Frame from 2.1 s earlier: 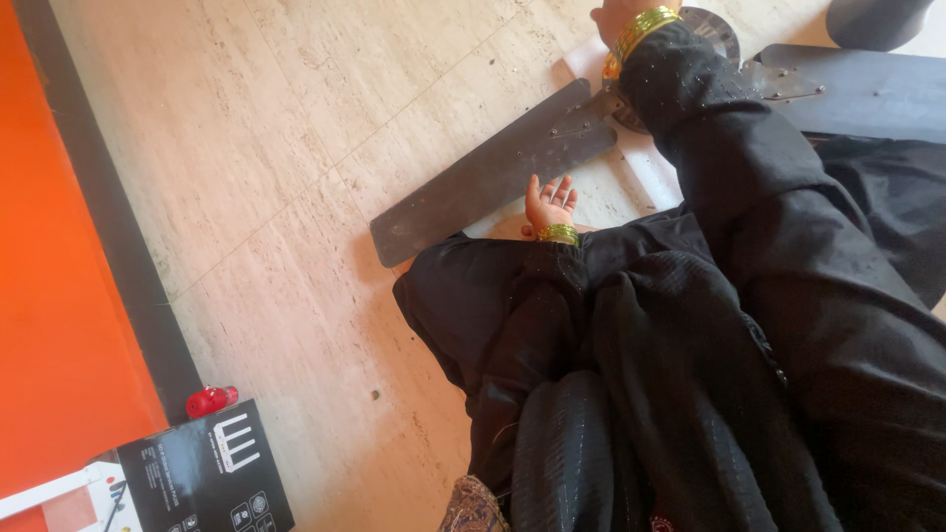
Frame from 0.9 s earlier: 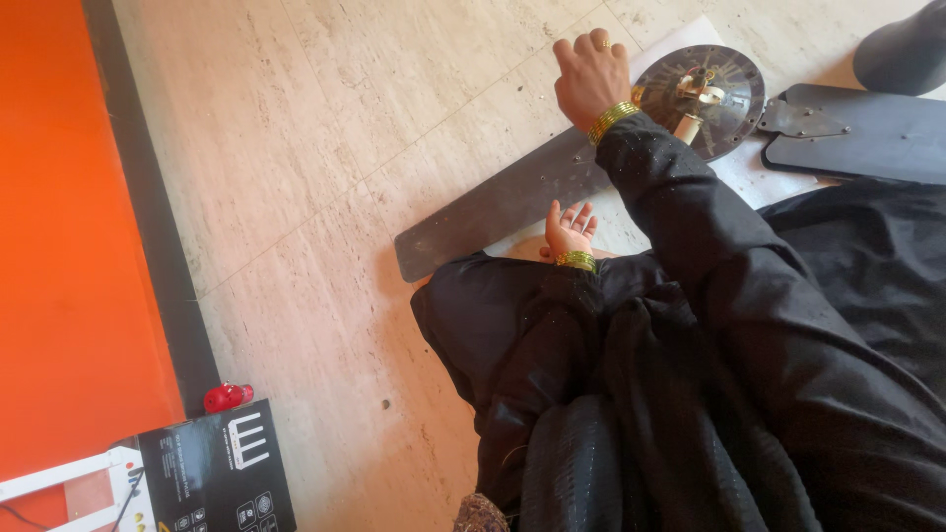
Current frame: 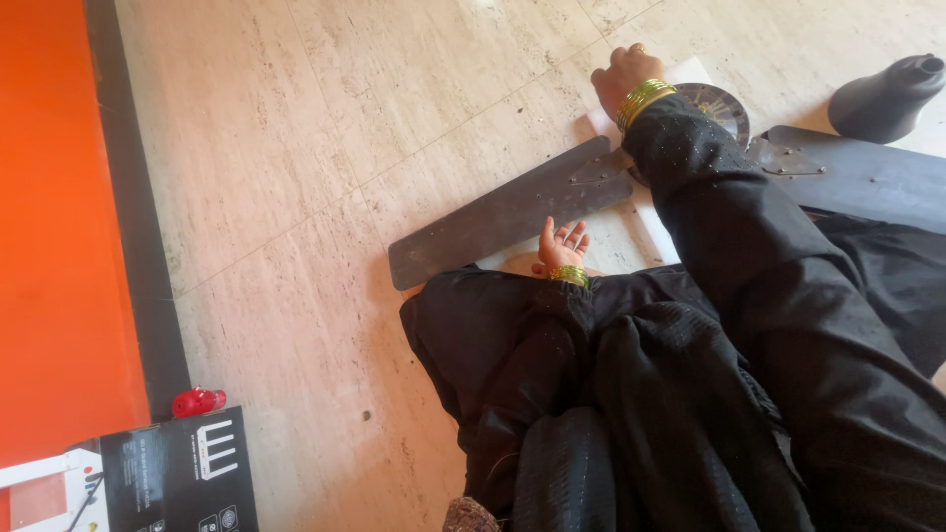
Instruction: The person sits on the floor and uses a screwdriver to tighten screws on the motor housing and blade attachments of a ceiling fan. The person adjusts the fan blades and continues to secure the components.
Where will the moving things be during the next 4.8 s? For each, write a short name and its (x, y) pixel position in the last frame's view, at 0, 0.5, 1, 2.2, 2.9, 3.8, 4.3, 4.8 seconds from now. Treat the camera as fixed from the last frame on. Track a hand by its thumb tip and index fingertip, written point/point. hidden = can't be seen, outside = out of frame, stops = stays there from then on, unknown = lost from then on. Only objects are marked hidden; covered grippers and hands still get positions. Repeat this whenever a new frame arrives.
green-handled screwdriver: hidden hidden hidden (690, 116) hidden (756, 134) (753, 138) (738, 133)
dark ceiling fan with blades: (704, 121) (704, 121) (704, 121) (704, 121) (746, 75) (724, 79) (726, 87) (725, 98)
left hand: (546, 219)/(557, 221) (548, 220)/(565, 223) (551, 229)/(567, 232) (578, 245)/(592, 250) (600, 216)/(598, 219) (587, 219)/(604, 227) (588, 225)/(602, 231) (583, 234)/(597, 239)
right hand: (610, 91)/(610, 81) (637, 82)/(651, 57) (578, 113)/(569, 102) (683, 47)/(687, 89) (744, 181)/(741, 170) (881, 72)/(833, 84) (860, 96)/(826, 106) (846, 98)/(814, 93)

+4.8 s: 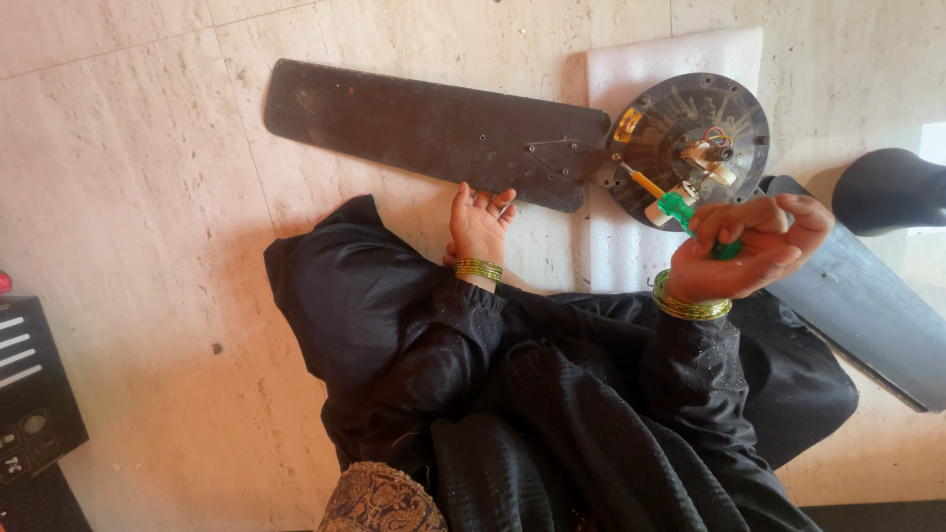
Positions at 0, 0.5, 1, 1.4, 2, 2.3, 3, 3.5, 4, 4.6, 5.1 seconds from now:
green-handled screwdriver: (674, 204) (660, 201) (654, 204) (656, 194) (649, 195) (647, 179) (627, 62) (606, 99) (655, 94) (635, 131) (637, 129)
left hand: (460, 187)/(477, 190) (455, 183)/(475, 186) (456, 186)/(475, 186) (479, 175)/(486, 175) (568, 202)/(571, 160) (622, 174)/(645, 145) (641, 93)/(608, 72) (628, 87)/(614, 72) (648, 106)/(675, 35) (668, 122)/(663, 92) (662, 127)/(667, 90)
right hand: (800, 258)/(777, 204) (739, 284)/(715, 228) (720, 284)/(681, 231) (706, 200)/(682, 190) (662, 178)/(665, 142) (631, 187)/(640, 156) (742, 162)/(756, 140) (590, 201)/(631, 139) (657, 157)/(702, 97) (654, 166)/(674, 130) (674, 161)/(686, 129)

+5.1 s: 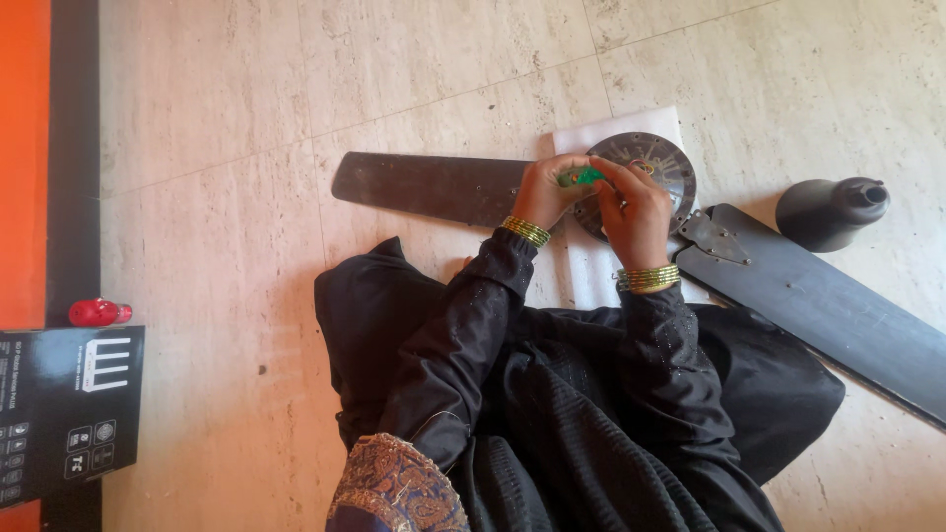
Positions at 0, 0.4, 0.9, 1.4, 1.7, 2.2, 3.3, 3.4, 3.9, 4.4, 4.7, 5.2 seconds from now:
green-handled screwdriver: (578, 177) (591, 185) (593, 184) (591, 185) (593, 182) (581, 177) (569, 186) (568, 185) (573, 191) (585, 179) (598, 186) (607, 175)
left hand: (601, 183)/(599, 161) (600, 192)/(604, 173) (592, 189)/(588, 171) (580, 195)/(589, 174) (574, 200)/(580, 180) (580, 191)/(585, 156) (582, 211)/(568, 173) (580, 210)/(568, 172) (580, 213)/(570, 176) (592, 228)/(573, 182) (587, 244)/(582, 212) (539, 269)/(542, 262)
right hand: (599, 185)/(598, 161) (582, 189)/(594, 179) (585, 190)/(591, 169) (580, 190)/(593, 169) (588, 190)/(605, 159) (596, 183)/(588, 158) (585, 191)/(568, 165) (577, 193)/(568, 168) (566, 196)/(570, 178) (584, 187)/(589, 168) (599, 179)/(614, 168) (618, 175)/(636, 160)

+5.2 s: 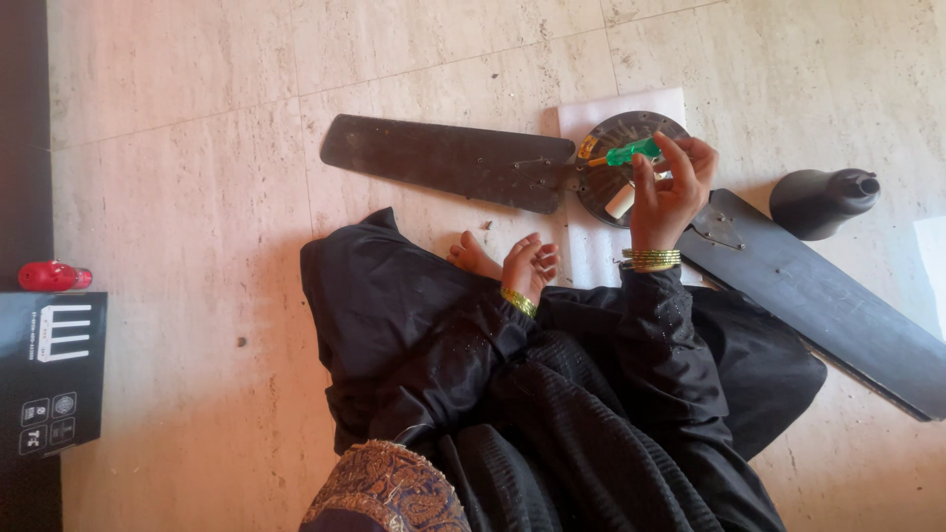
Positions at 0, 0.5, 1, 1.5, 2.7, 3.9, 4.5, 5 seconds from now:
green-handled screwdriver: (624, 154) (614, 160) (609, 165) (610, 167) (599, 166) stops
right hand: (635, 154)/(657, 138) (630, 158)/(641, 149) (621, 164)/(636, 154) (616, 162)/(635, 161) (604, 167)/(625, 153) (612, 170)/(632, 156) (612, 170)/(635, 158) (610, 172)/(623, 148)

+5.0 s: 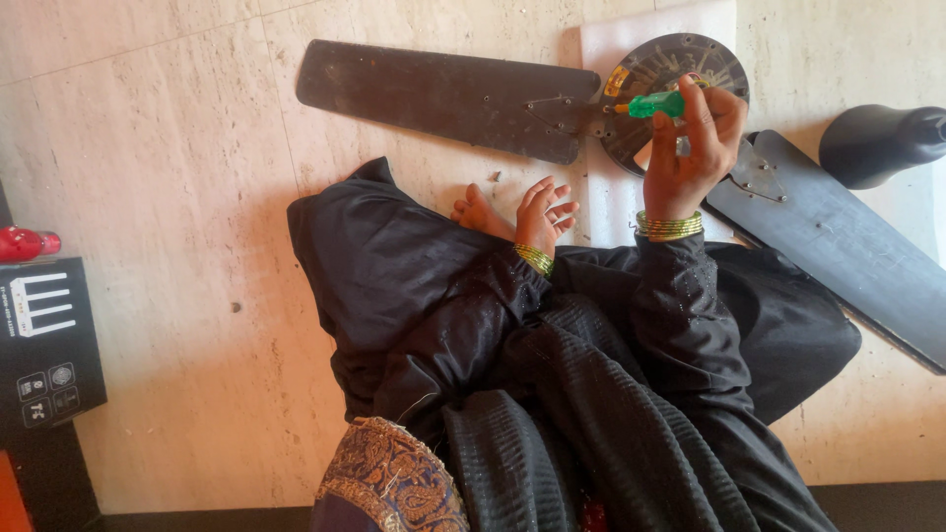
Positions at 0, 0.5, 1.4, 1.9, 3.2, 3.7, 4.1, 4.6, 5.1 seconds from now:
left hand: (550, 188)/(553, 178) (548, 186)/(552, 177) (553, 190)/(557, 182) (552, 190)/(557, 181) (529, 178)/(544, 163) stops
right hand: (661, 110)/(683, 80) (656, 110)/(678, 88) (674, 110)/(701, 99) (685, 104)/(711, 88) (670, 119)/(688, 111) (660, 115)/(679, 111) (680, 115)/(689, 103) (674, 113)/(678, 112) (670, 111)/(673, 114)

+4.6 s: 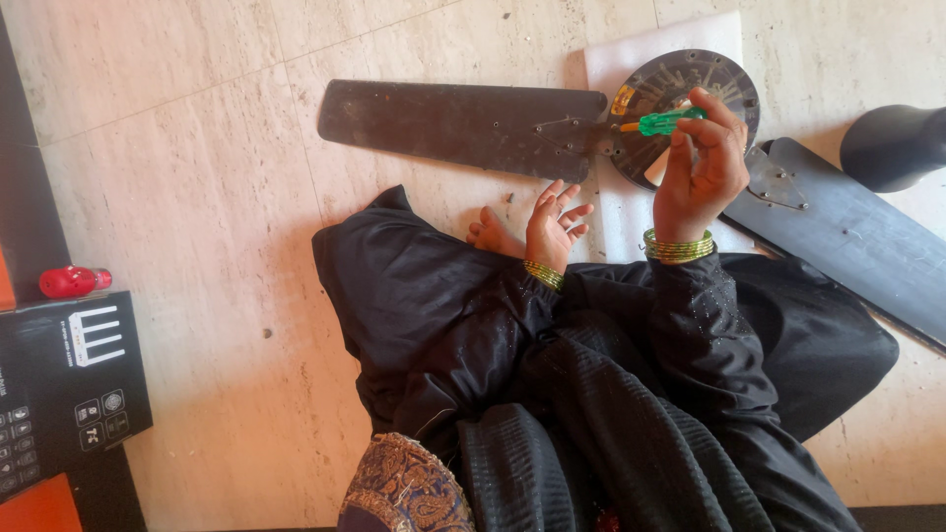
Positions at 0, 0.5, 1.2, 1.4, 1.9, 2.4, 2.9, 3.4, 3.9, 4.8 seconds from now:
right hand: (678, 126)/(681, 124) (674, 123)/(676, 126) (651, 127)/(678, 122) (667, 125)/(682, 107) (682, 118)/(684, 103) (681, 123)/(681, 108) (678, 124)/(675, 107) (673, 124)/(675, 110) (665, 131)/(668, 112) (648, 132)/(679, 125)

